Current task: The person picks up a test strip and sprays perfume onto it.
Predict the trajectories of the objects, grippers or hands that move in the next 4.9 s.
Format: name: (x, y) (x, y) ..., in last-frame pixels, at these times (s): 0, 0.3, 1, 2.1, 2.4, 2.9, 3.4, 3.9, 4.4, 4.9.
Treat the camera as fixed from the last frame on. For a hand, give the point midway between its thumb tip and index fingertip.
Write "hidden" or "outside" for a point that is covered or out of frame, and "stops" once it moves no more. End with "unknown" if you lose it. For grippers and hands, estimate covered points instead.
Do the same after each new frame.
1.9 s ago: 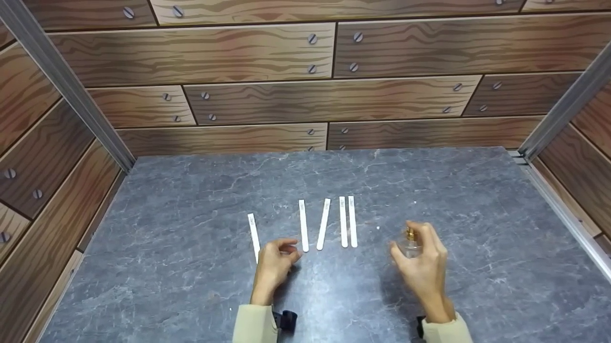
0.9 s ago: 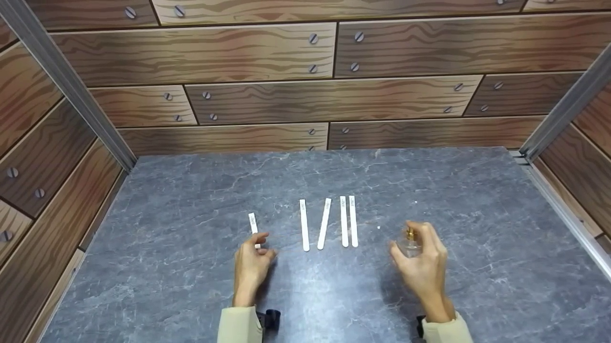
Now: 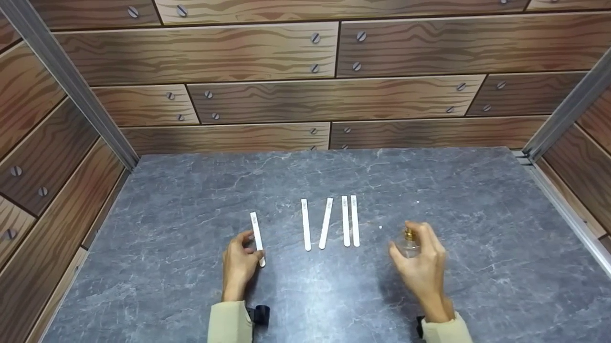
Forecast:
white paper test strip: (258, 239) (258, 239) (258, 238) (260, 237) (260, 237) (261, 230) (278, 227) (296, 233) (309, 237) (321, 241)
left hand: (268, 245) (269, 245) (271, 246) (272, 246) (271, 246) (274, 248) (292, 248) (308, 256) (321, 261) (333, 266)

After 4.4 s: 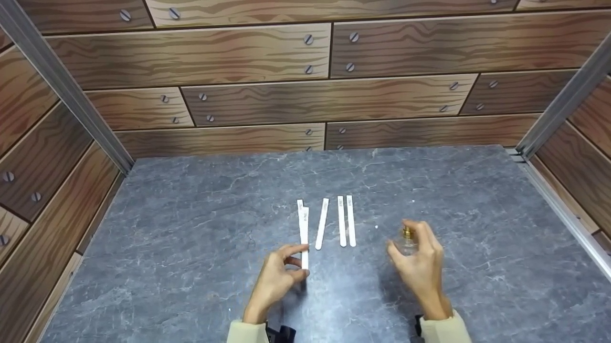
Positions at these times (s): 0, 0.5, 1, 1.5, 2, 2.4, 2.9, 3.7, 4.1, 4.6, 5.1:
white paper test strip: (305, 238) (317, 242) (331, 246) (345, 250) (350, 252) (350, 252) (349, 251) (349, 251) (347, 250) (331, 247) (321, 244)
glass perfume bottle with gold sprayer: (409, 243) (406, 244) (405, 244) (401, 245) (397, 246) (397, 246) (396, 245) (394, 247) (394, 245) stops
left hand: (317, 262) (329, 266) (343, 271) (355, 275) (361, 276) (359, 276) (359, 275) (358, 275) (356, 274) (343, 271) (334, 268)
right hand: (401, 235) (399, 235) (397, 237) (395, 238) (390, 240) (390, 241) (389, 239) (387, 242) (389, 240) stops

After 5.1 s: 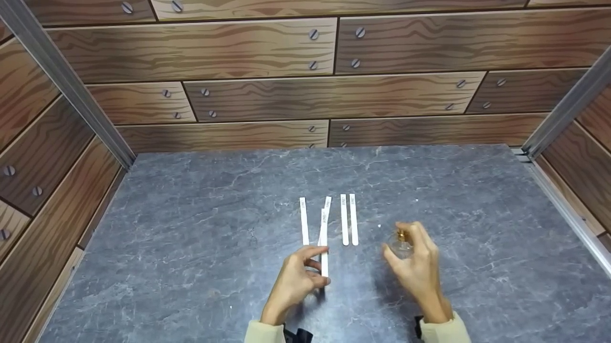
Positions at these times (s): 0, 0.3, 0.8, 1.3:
white paper test strip: (324, 243) (315, 239) (303, 231) (293, 227)
left hand: (336, 267) (328, 261) (319, 256) (308, 254)

